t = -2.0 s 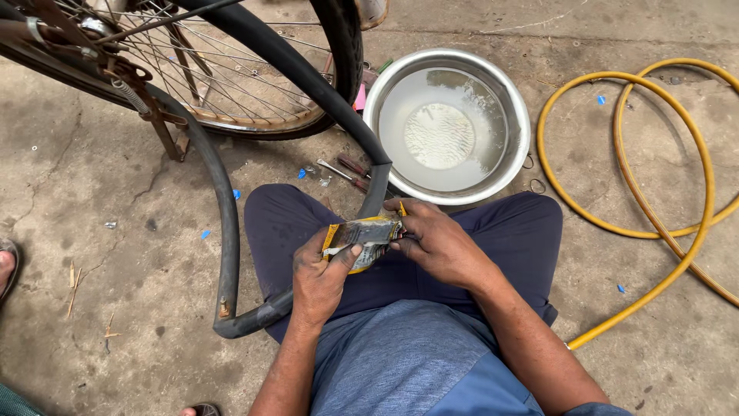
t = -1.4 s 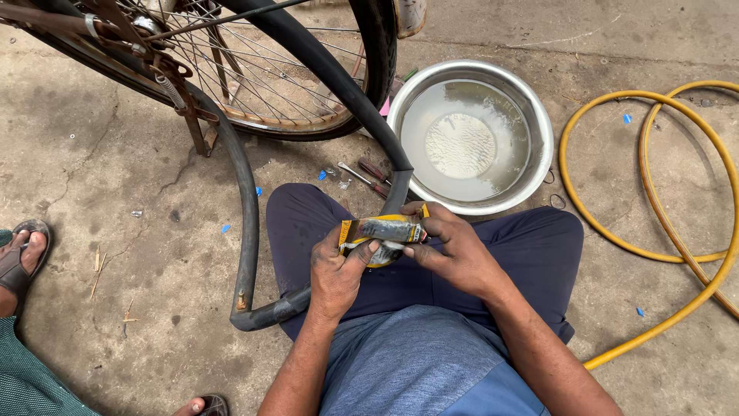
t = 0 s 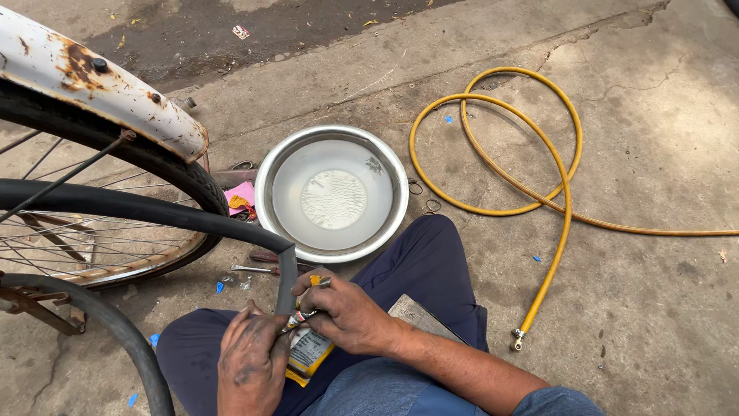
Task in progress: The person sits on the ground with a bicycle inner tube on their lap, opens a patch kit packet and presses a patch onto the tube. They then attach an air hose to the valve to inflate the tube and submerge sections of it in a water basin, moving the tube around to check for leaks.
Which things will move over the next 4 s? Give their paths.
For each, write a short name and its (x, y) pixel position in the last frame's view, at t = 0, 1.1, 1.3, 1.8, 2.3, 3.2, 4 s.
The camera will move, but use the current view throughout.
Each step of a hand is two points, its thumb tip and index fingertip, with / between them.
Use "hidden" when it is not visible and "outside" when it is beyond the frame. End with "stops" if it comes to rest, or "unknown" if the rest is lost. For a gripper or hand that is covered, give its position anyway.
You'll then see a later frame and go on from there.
yellow patch kit packet: (307, 344) (334, 333) (337, 333) (333, 333) (336, 331) (344, 323) (339, 318)
left hand: (288, 334)/(282, 312) (297, 325)/(296, 308) (305, 324)/(297, 308) (293, 321)/(291, 307) (297, 314)/(292, 302) (308, 312)/(303, 299) (309, 307)/(306, 299)
right hand: (306, 329)/(305, 315) (320, 304)/(319, 298) (317, 303)/(321, 294) (312, 310)/(306, 299) (312, 293)/(311, 287) (340, 266)/(334, 265) (358, 282)/(356, 280)

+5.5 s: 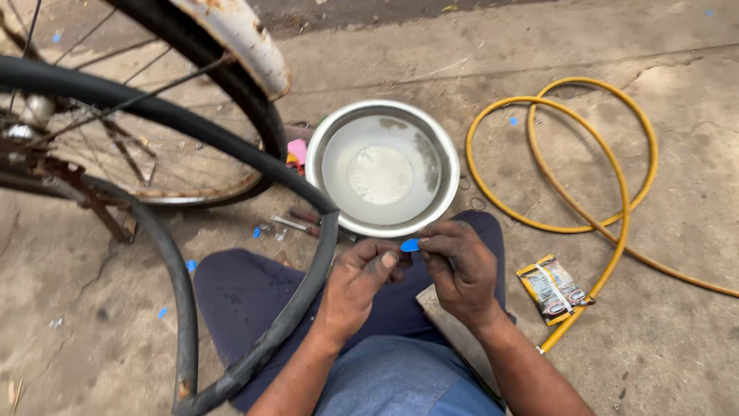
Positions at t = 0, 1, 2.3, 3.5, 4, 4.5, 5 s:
round rubber patch: (410, 246) (405, 253) (383, 233) hidden hidden (351, 247) (329, 258)
black bicycle inner tube: (271, 339) (271, 339) (271, 339) (297, 308) (301, 301) (302, 297) (305, 302)
blue patch backing piece: (406, 246) (403, 252) (302, 258) (121, 321) stops
left hand: (400, 255)/(406, 253) (392, 258)/(395, 253) (282, 267)/(300, 264) (205, 348)/(188, 349) (198, 350)/(194, 346) (191, 349)/(170, 345) (180, 384)/(206, 358)
right hand: (424, 250)/(426, 245) (422, 224)/(429, 214) (386, 248)/(391, 253) (352, 230)/(352, 231) (349, 231)/(351, 232) (344, 234)/(345, 234) (335, 251)/(335, 250)

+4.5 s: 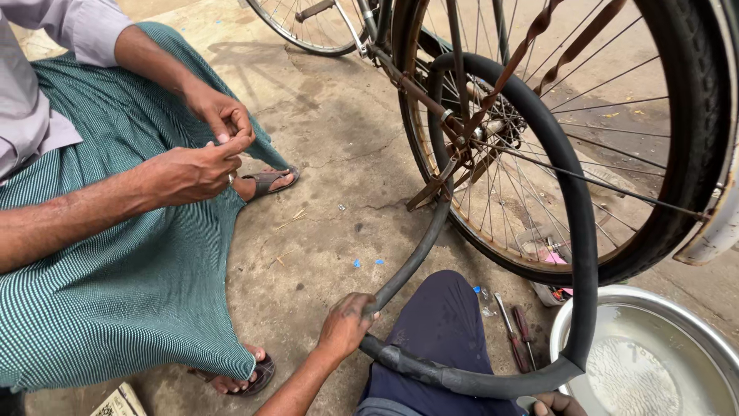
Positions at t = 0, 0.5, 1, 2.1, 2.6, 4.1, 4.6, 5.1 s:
round rubber patch: (527, 402) (534, 401) (474, 388) (472, 380) (448, 382) (452, 391) (448, 384) (522, 386)
black bicycle inner tube: (450, 378) (443, 378) (445, 373) (450, 369) (445, 374) (447, 384) (446, 379) (519, 388)
left hand: (372, 314)/(367, 297) (350, 324)/(370, 329) (376, 325)/(386, 323) (385, 325)/(416, 321) (385, 327)/(418, 324) (393, 334)/(424, 332) (394, 333)/(423, 329) (440, 401)/(447, 393)
right hand: (535, 387)/(534, 387) (547, 405)/(547, 404) (483, 393)/(485, 390) (477, 391)/(482, 386) (450, 393)/(455, 388) (460, 375)/(451, 372) (429, 410)/(455, 369) outside/(572, 389)

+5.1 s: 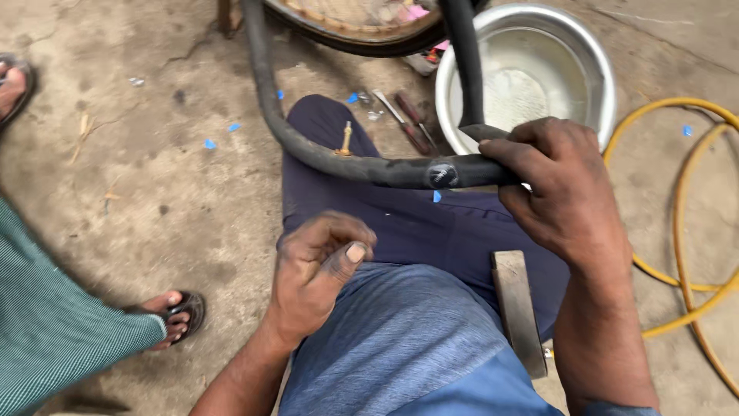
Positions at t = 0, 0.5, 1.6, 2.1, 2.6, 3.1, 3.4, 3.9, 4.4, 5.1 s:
round rubber patch: (442, 174) (442, 185) (431, 187) (430, 192) (432, 196) (433, 193) (431, 193) (427, 190) (427, 202) (431, 195)
black bicycle inner tube: (439, 173) (452, 179) (442, 179) (439, 184) stops
left hand: (369, 242)/(374, 225) (440, 190)/(439, 175) (432, 187)/(425, 191) (424, 187)/(429, 196) (410, 200)/(435, 183) (418, 200)/(436, 183) (425, 191)/(428, 190) (426, 189)/(423, 188) (428, 206)/(428, 191) (425, 194)/(429, 195)
right hand: (507, 188)/(491, 149) (495, 188)/(482, 153) (475, 182)/(464, 149) (483, 188)/(472, 150) (482, 186)/(474, 149) (486, 187)/(478, 152) (480, 192)/(474, 155) (469, 192)/(465, 161) (468, 192)/(468, 161) (479, 192)/(474, 158)

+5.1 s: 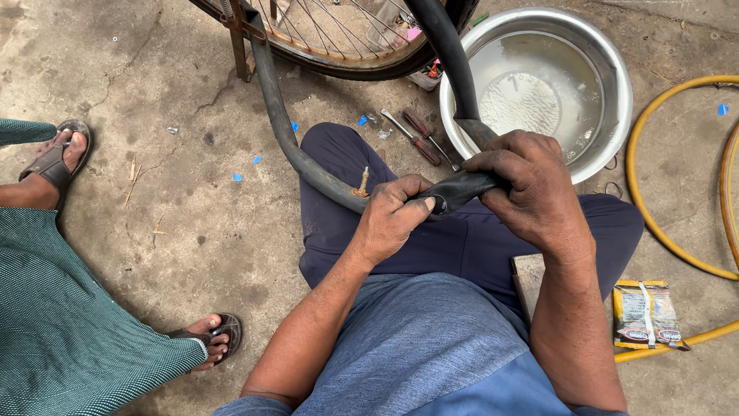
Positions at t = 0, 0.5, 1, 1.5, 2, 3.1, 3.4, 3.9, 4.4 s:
round rubber patch: (435, 203) (434, 207) (463, 209) (468, 223) hidden hidden (430, 244) (361, 217) (339, 207)
black bicycle inner tube: (443, 195) (442, 198) (457, 206) (464, 219) (432, 218) (397, 194) (427, 243) (360, 216) (341, 205)
yellow air hose: (716, 333) (716, 333) (716, 333) (716, 333) (716, 333) (716, 333) (716, 333) outside outside
left hand: (429, 203)/(435, 204) (429, 218)/(433, 202) (391, 226)/(392, 208) (355, 170)/(386, 208) (379, 144)/(387, 133) (378, 141)/(394, 143) (335, 179)/(360, 158) (280, 173)/(293, 165) (264, 162)/(280, 150)
right hand: (481, 196)/(471, 164) (481, 196)/(471, 164) (519, 216)/(513, 182) (515, 234)/(519, 209) (506, 201)/(508, 188) (400, 157)/(412, 153) (505, 184)/(513, 147) (695, 334)/(692, 335) (617, 357)/(622, 376)

